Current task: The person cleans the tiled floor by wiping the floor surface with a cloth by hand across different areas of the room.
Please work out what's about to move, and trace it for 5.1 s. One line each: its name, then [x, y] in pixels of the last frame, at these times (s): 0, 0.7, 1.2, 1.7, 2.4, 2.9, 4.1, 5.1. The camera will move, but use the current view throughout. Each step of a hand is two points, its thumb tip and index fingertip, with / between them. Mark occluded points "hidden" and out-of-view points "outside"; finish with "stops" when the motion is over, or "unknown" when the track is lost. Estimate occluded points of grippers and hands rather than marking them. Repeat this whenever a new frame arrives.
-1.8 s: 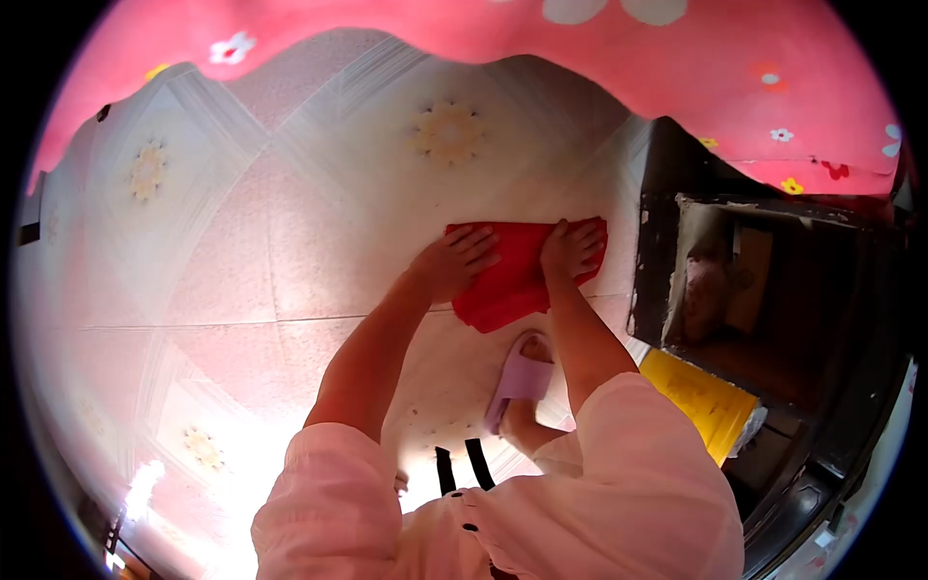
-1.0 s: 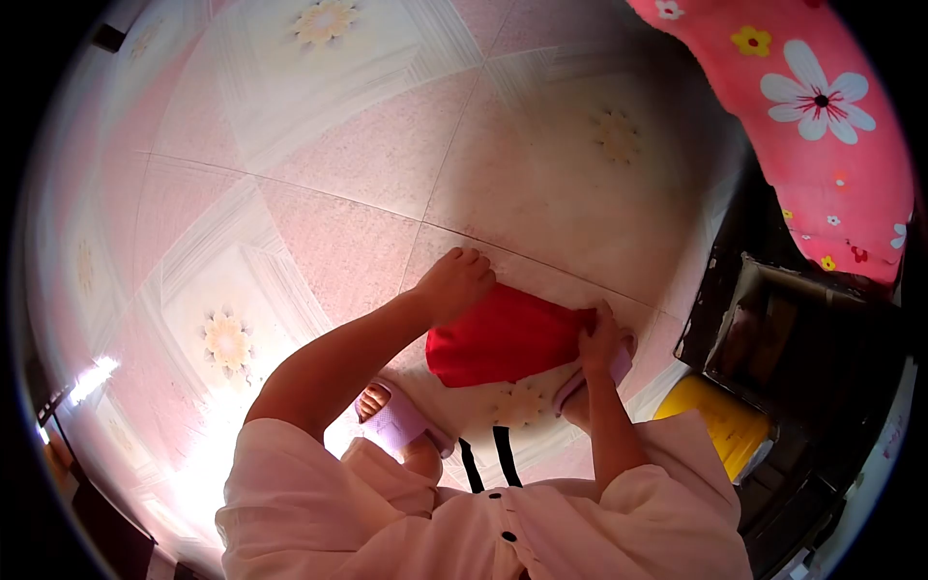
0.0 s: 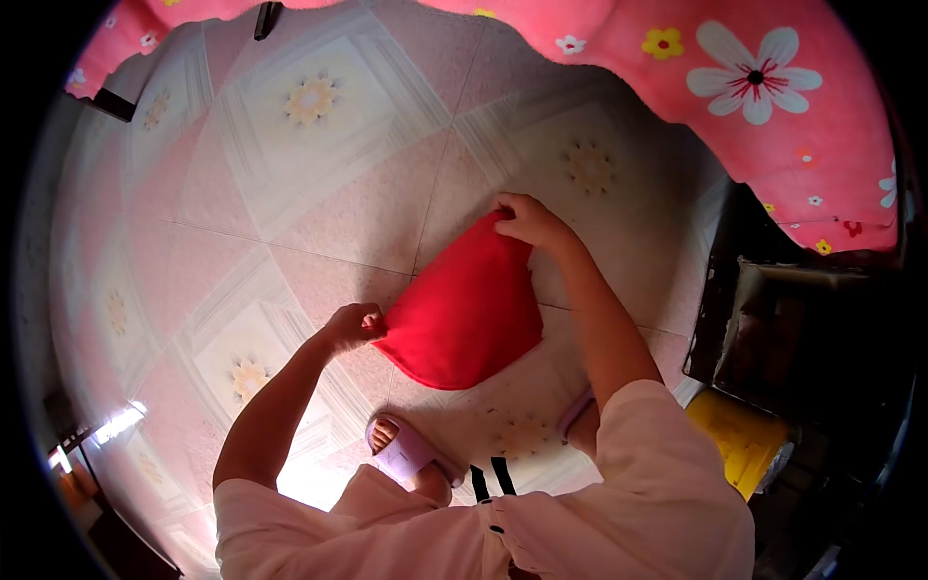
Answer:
red cleaning cloth: [464, 310] [455, 270] [470, 245] [542, 202] [659, 277] [609, 334] [530, 431] [462, 318]
left hand: [386, 334]/[378, 330] [409, 298]/[404, 259] [438, 290]/[418, 250] [529, 227]/[516, 190] [646, 277]/[658, 254] [597, 325]/[617, 305] [471, 462]/[482, 450] [423, 340]/[428, 299]
right hand: [498, 225]/[493, 217] [407, 209]/[426, 173] [407, 199]/[420, 157] [511, 140]/[523, 113] [677, 235]/[694, 233] [647, 296]/[666, 305] [591, 430]/[584, 413] [441, 252]/[441, 225]

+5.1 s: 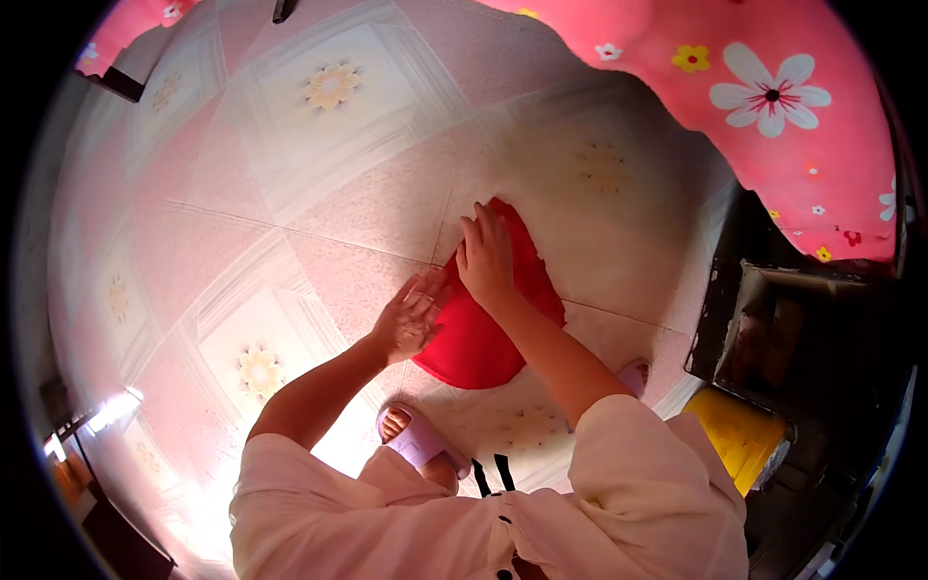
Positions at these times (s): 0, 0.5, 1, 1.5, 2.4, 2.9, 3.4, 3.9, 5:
red cleaning cloth: [481, 307] [520, 294] [575, 357] [574, 360] [589, 350] [650, 300] [667, 320] [658, 322] [668, 238]
left hand: [441, 328]/[448, 287] [485, 326]/[492, 280] [553, 368]/[569, 338] [543, 374]/[563, 351] [551, 376]/[563, 344] [631, 323]/[641, 293] [646, 335]/[658, 314] [633, 314]/[644, 300] [613, 247]/[614, 227]
right hand: [463, 242]/[465, 215] [488, 238]/[509, 204] [578, 306]/[604, 285] [576, 314]/[608, 299] [589, 302]/[616, 288] unknown

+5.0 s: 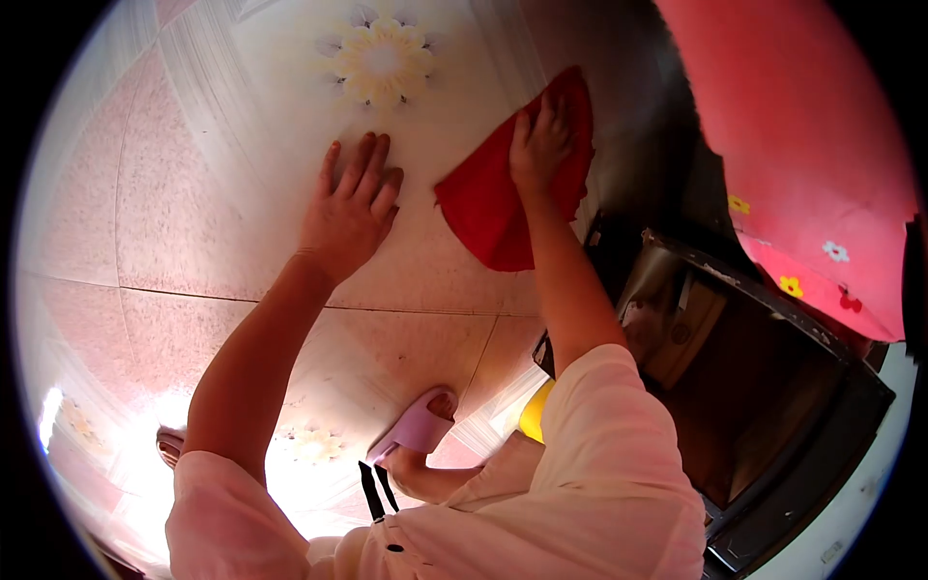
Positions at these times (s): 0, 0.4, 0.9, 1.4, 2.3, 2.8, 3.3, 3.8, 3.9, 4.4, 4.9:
red cleaning cloth: [518, 181] [520, 98] [545, 58] hidden hidden [602, 130] [627, 141] [637, 170] [637, 166] [622, 152] [550, 155]
right hand: [519, 113]/[548, 91] [503, 28]/[531, 4] outside unknown

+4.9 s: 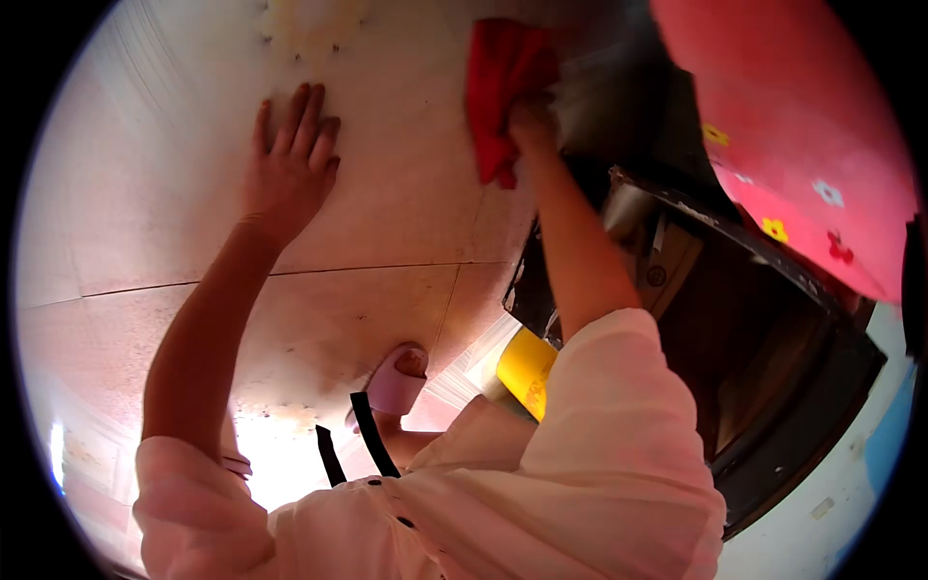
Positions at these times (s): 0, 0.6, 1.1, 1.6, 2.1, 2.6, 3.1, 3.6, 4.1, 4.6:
red cleaning cloth: [505, 93] [420, 145] [435, 177] [496, 133] [496, 41] outside outside [570, 133] [570, 133] hidden
right hand: [529, 90]/[563, 89] [411, 146]/[451, 108] [459, 149]/[462, 134] [542, 91]/[530, 84] outside outside outside [587, 50]/[605, 48] [604, 91]/[617, 93] [575, 74]/[589, 80]

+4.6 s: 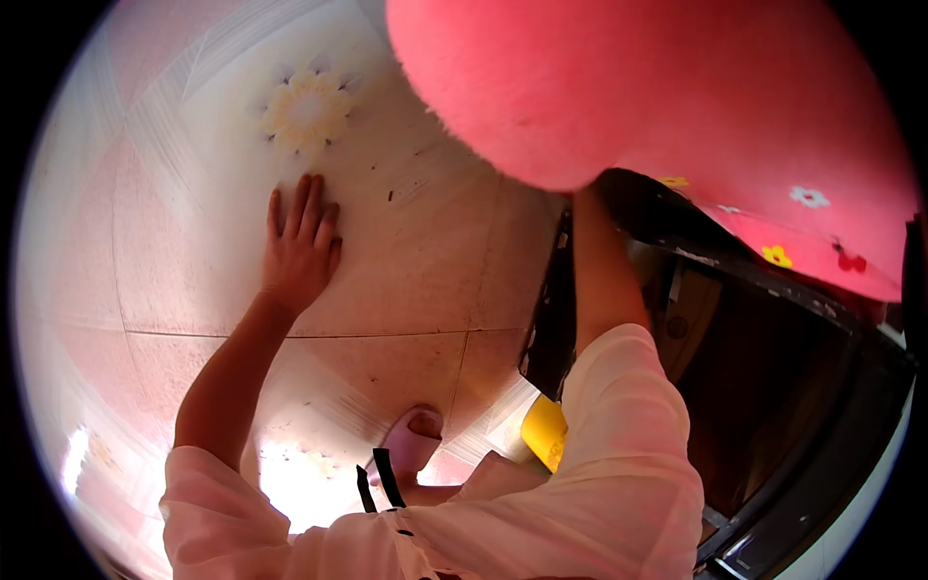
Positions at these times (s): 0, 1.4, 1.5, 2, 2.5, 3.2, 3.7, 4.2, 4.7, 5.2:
red cleaning cloth: hidden [530, 165] [504, 146] [303, 368] [291, 417] [290, 420] [303, 455] [304, 501] [265, 482] [228, 468]
left hand: [334, 238]/[330, 206] [336, 239]/[331, 206] [337, 238]/[332, 206] [266, 274]/[261, 268] [243, 409]/[246, 397] [239, 429]/[226, 397] [254, 505]/[248, 485] [260, 549]/[267, 543] [205, 506]/[202, 495] [167, 485]/[158, 473]
right hand: [565, 132]/[583, 135] [511, 155]/[531, 136] [488, 146]/[506, 125] [304, 405]/[276, 375] [356, 406]/[357, 394] [357, 392]/[358, 372] [370, 439]/[350, 403] [385, 479]/[371, 460] [352, 471]/[339, 441] [324, 441]/[318, 412]

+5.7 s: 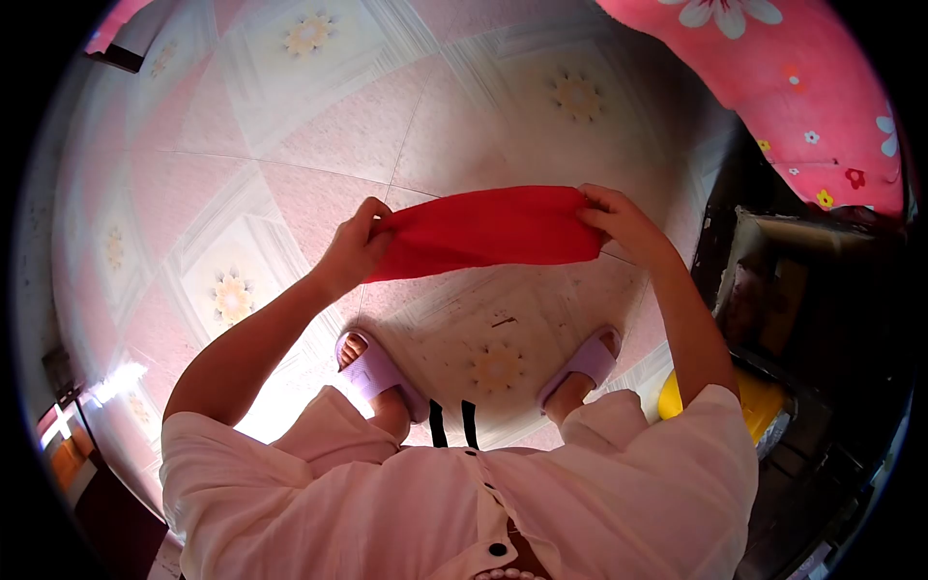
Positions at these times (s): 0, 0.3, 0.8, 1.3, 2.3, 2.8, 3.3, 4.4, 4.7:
red cleaning cloth: [490, 229] [417, 157] [395, 222] [398, 220] [397, 244] [406, 218] [427, 161] [656, 172] [663, 169]
left hand: [386, 234]/[385, 222] [317, 212]/[315, 204] [362, 293]/[362, 280] [388, 255]/[383, 239] [372, 246]/[362, 220] [378, 247]/[362, 215] [425, 185]/[391, 162] [650, 144]/[647, 122] [660, 165]/[671, 145]
right hand: [577, 211]/[564, 202] [505, 157]/[497, 152] [489, 244]/[485, 236] [468, 250]/[460, 234] [417, 199]/[413, 173] [386, 175]/[386, 143] [389, 123]/[389, 89] [676, 105]/[685, 102] [687, 148]/[702, 148]

